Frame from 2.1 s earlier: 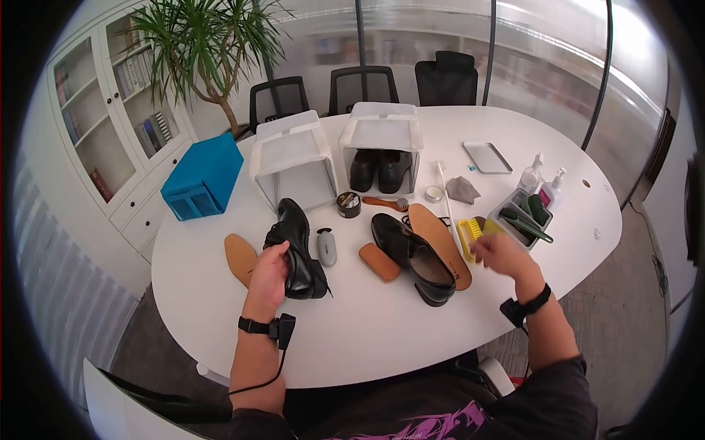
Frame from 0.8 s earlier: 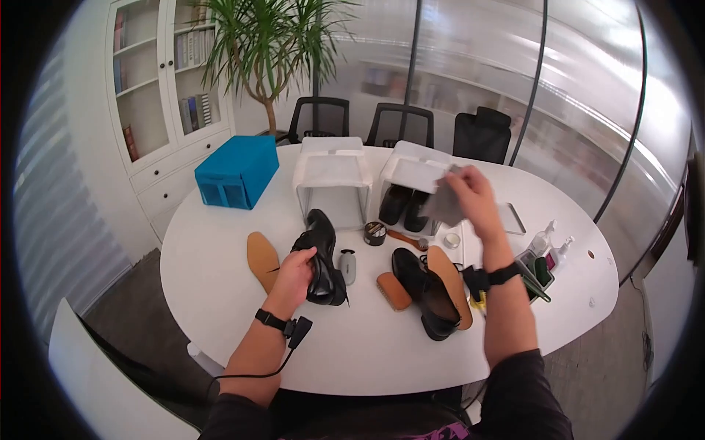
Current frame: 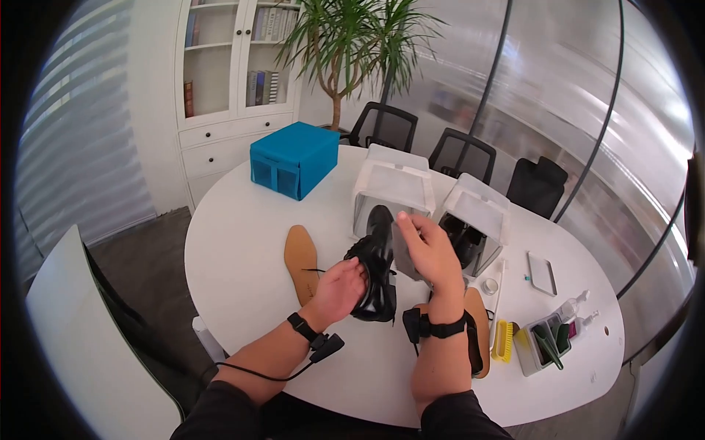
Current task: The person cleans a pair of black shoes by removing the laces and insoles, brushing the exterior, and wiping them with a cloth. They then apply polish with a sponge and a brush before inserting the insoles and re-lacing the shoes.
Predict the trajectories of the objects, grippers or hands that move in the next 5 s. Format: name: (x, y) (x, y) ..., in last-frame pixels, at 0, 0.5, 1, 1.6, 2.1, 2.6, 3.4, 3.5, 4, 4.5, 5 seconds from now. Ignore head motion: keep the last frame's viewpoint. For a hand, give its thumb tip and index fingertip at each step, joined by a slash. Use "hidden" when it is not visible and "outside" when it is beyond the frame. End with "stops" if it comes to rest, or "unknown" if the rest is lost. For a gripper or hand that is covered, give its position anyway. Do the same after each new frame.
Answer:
black leather shoe with laces: (374, 265) (375, 265) (355, 222) (311, 209) (373, 212) (400, 268) (308, 218) (302, 218) (264, 213) (313, 217) (364, 260)
gray cloth with zigzag edges: (404, 250) (420, 241) (354, 277) (321, 267) (365, 259) (433, 235) (305, 259) (301, 264) (290, 261) (338, 284) (401, 274)
left hand: (352, 259)/(369, 255) (352, 260)/(372, 252) (331, 246)/(364, 249) (284, 225)/(310, 216) (364, 270)/(375, 257) (388, 297)/(397, 298) (280, 228)/(310, 220) (276, 226)/(308, 219) (235, 222)/(251, 212) (274, 220)/(298, 207) (316, 244)/(342, 242)
right hand: (404, 218)/(403, 231) (426, 236)/(426, 210) (371, 254)/(380, 232) (325, 280)/(326, 247) (394, 219)/(406, 188) (476, 205)/(488, 180) (319, 268)/(310, 246) (316, 273)/(306, 251) (309, 272)/(309, 245) (355, 242)/(333, 237) (409, 211)/(379, 205)

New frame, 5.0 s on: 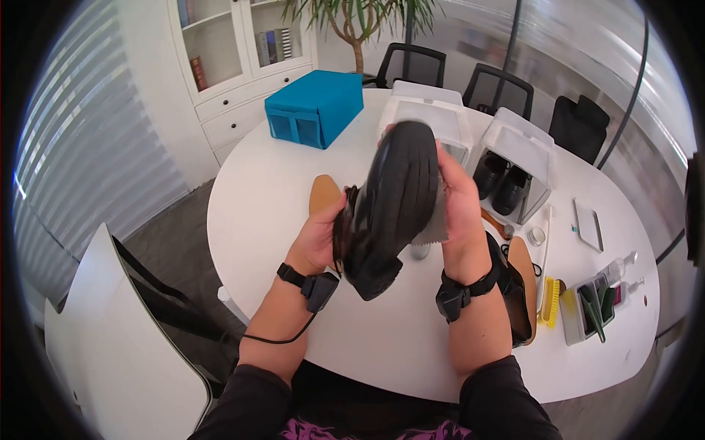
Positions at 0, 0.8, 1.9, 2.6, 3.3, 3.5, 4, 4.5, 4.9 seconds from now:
black leather shoe with laces: (391, 207) (403, 219) (385, 185) (390, 176) (313, 160) (296, 163) (344, 184) (406, 236) (381, 201)
gray cloth with zigzag edges: (434, 223) (448, 191) (413, 160) (414, 124) (360, 212) (339, 246) (366, 229) (410, 200) (406, 168)
left hand: (333, 192)/(363, 188) (359, 201)/(377, 215) (364, 196)/(391, 189) (357, 199)/(387, 190) (276, 181)/(304, 161) (255, 185)/(283, 159) (290, 178)/(317, 160) (357, 207)/(382, 208) (356, 193)/(376, 186)
right hand: (438, 143)/(402, 139) (451, 196)/(456, 188) (397, 184)/(393, 184) (423, 149)/(424, 121) (346, 229)/(354, 217) (347, 225)/(349, 236) (375, 197)/(354, 199) (448, 164)/(427, 204) (426, 162)/(414, 156)

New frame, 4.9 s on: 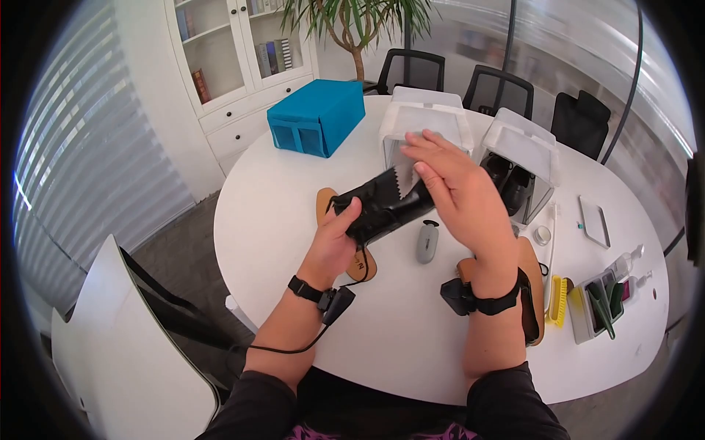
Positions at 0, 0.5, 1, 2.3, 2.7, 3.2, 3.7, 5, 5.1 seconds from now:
black leather shoe with laces: (383, 207) (341, 171) (352, 162) (327, 163) (401, 199) (411, 217) (355, 211) (378, 197) (405, 210)
gray cloth with zigzag edges: (405, 173) (357, 184) (360, 158) (319, 189) (413, 142) (452, 161) (405, 216) (455, 239) (476, 226)
left hand: (358, 199)/(378, 192) (296, 188)/(338, 170) (316, 191)/(357, 173) (285, 187)/(329, 166) (372, 213)/(413, 200) (356, 208)/(397, 214) (319, 200)/(360, 186) (304, 194)/(361, 183) (331, 206)/(391, 205)
right hand: (424, 166)/(412, 160) (354, 209)/(355, 191) (344, 203)/(370, 149) (325, 229)/(325, 180) (424, 155)/(436, 111) (460, 145)/(433, 156) (392, 176)/(370, 197) (511, 227)/(477, 206) (529, 225)/(506, 179)

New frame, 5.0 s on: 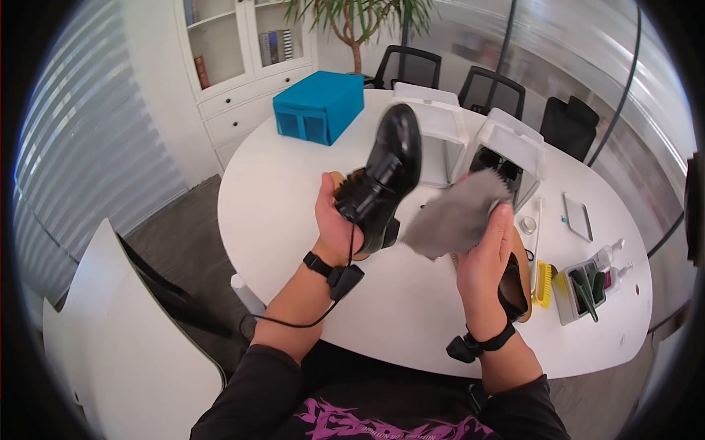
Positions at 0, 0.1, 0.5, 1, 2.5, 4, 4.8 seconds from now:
black leather shoe with laces: (383, 181) (408, 194) (396, 188) (366, 183) (450, 216) (398, 278) (387, 261)
gray cloth with zigzag edges: (457, 214) (478, 200) (387, 230) (409, 266) hidden (426, 265) (426, 265)
tan insole with blue underside: (336, 179) (336, 179) (336, 179) (336, 179) (336, 179) (382, 208) (456, 217)
left hand: (322, 174)/(373, 166) (346, 185)/(400, 186) (338, 180)/(388, 175) (311, 172)/(356, 162) (448, 299)/(455, 272) (375, 207)/(388, 176) (389, 248)/(400, 211)
right hand: (504, 205)/(475, 187) (519, 200)/(501, 165) (389, 256)/(386, 220) (399, 290)/(389, 270) (446, 255)/(446, 243) (426, 256)/(426, 248) (437, 256)/(458, 225)

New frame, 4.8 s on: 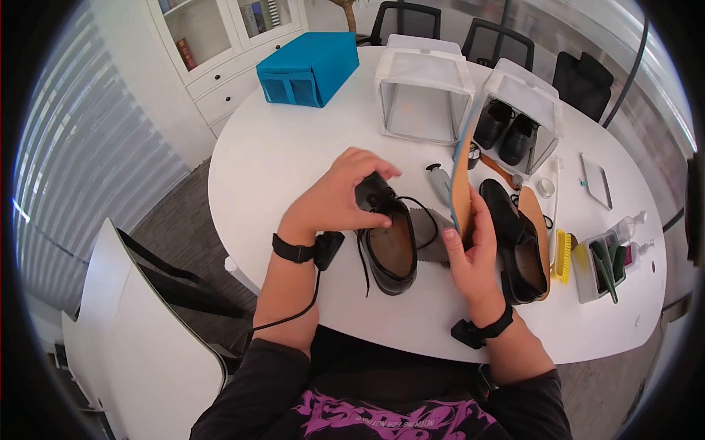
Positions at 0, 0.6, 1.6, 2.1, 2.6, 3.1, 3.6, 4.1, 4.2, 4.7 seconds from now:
tan insole with blue underside: (463, 181) (478, 167) (520, 351) (566, 241) (454, 248) (414, 228) (426, 240) (405, 231) (403, 231) (409, 241)
left hand: (385, 220)/(395, 175) (374, 206)/(370, 196) (378, 203)/(373, 198) (381, 203)/(374, 199) (394, 209)/(378, 208) stops
right hand: (443, 228)/(467, 189) (447, 233)/(484, 179) (541, 370)/(561, 366) (547, 352)/(569, 246) (483, 285)/(494, 249) (414, 257)/(435, 236) (460, 276)/(462, 256) (418, 254)/(428, 255) (422, 249)/(430, 249) (439, 248)/(433, 248)

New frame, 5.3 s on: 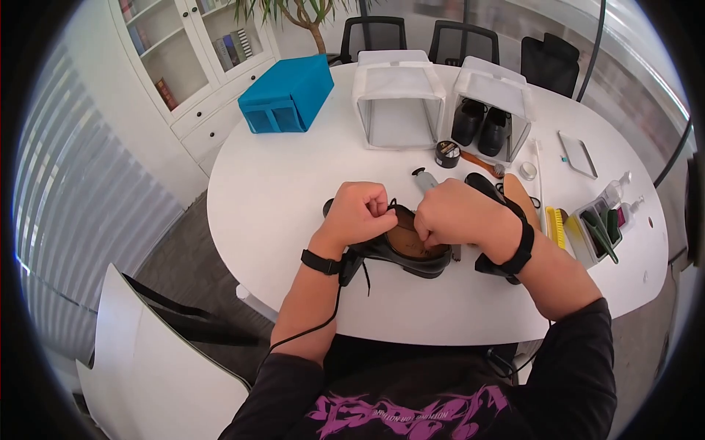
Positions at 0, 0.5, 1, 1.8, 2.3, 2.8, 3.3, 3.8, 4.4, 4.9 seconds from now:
black leather shoe with laces: (392, 238) (391, 230) (365, 196) (341, 190) (341, 188) (343, 183) stops
gray cloth with zigzag edges: (456, 252) (456, 252) (456, 252) (456, 252) (456, 252) (456, 252) (431, 213) (434, 226) (417, 230) (414, 205)
tan insole with blue underside: (408, 238) (398, 228) (374, 192) (340, 189) stops
black leather shoe without laces: (490, 196) (490, 196) (490, 196) (503, 223) (505, 225) (493, 227) stops
left hand: (389, 214)/(374, 215) (382, 197)/(371, 200) (356, 178)/(335, 161) (327, 171)/(313, 169) (324, 170)/(318, 165) (423, 215)/(427, 199) (407, 215)/(420, 204) (419, 235)/(421, 211) (412, 232)/(405, 212) (399, 199)/(388, 175)
right hand: (438, 238)/(437, 237) (417, 270)/(422, 259) (492, 211)/(495, 201) (521, 213)/(530, 223) (518, 224)/(533, 228) (504, 227)/(517, 238) (548, 188)/(545, 215) (542, 191)/(541, 215) (535, 193)/(537, 218) (535, 195)/(539, 218)

